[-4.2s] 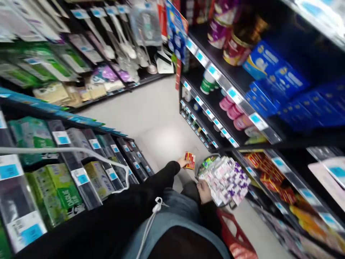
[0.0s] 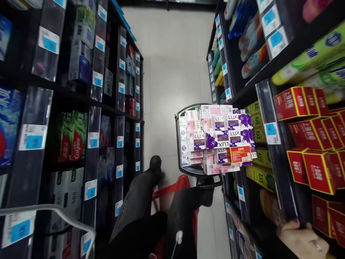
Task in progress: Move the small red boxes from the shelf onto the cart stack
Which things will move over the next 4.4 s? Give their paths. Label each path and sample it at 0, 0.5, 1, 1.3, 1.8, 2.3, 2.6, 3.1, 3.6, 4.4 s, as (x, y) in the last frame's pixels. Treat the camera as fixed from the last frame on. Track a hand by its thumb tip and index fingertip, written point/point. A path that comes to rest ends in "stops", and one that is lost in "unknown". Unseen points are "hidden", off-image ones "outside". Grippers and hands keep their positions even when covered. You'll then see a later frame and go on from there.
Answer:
red plastic stool: (175, 209) (180, 205) (183, 202) stops
small red box: (339, 224) (339, 224) (339, 224) (339, 224) (339, 224) (339, 224) (339, 224) (339, 224) outside (250, 123)

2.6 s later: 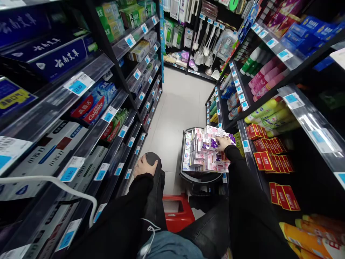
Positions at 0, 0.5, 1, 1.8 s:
small red box: (291, 198) (291, 198) (289, 193) (235, 134)
right hand: (217, 151)/(215, 139) (257, 158)/(261, 155) (280, 193)/(293, 189) (235, 141)/(237, 132)

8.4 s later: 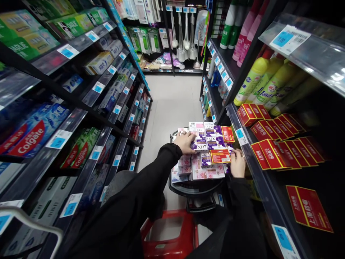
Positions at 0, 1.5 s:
left hand: (196, 153)/(195, 137) (129, 202)/(125, 189)
right hand: (235, 152)/(232, 150) (310, 218)/(298, 204)

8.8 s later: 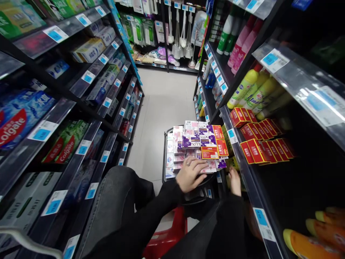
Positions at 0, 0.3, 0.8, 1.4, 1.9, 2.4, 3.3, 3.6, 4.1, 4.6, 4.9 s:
pair of small red boxes: (253, 151) (253, 151) (254, 154) outside (240, 134) (219, 134) (211, 127) stops
left hand: (204, 175)/(208, 166) (156, 210)/(162, 206) (134, 225)/(140, 217) (122, 210)/(112, 195) (122, 210)/(112, 196) (121, 208)/(110, 194) stops
right hand: (228, 168)/(227, 167) (262, 174)/(281, 166) (249, 160)/(264, 154) unknown

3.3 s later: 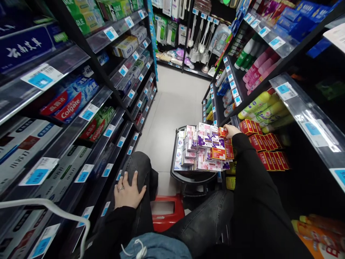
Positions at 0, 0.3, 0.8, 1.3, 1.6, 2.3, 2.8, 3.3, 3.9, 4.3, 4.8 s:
small red box: (253, 127) (253, 127) (253, 127) (253, 127) (253, 127) (253, 127) (253, 127) (253, 127) (253, 127) (248, 123) (259, 159)
right hand: (227, 138)/(224, 130) (228, 139)/(224, 130) (229, 139)/(226, 131) (228, 140)/(224, 131) (228, 140)/(225, 131) (228, 141)/(225, 131) (229, 140)/(226, 131) (229, 140)/(226, 131) (244, 125)/(247, 121) (244, 126)/(252, 123) (263, 157)/(244, 144)

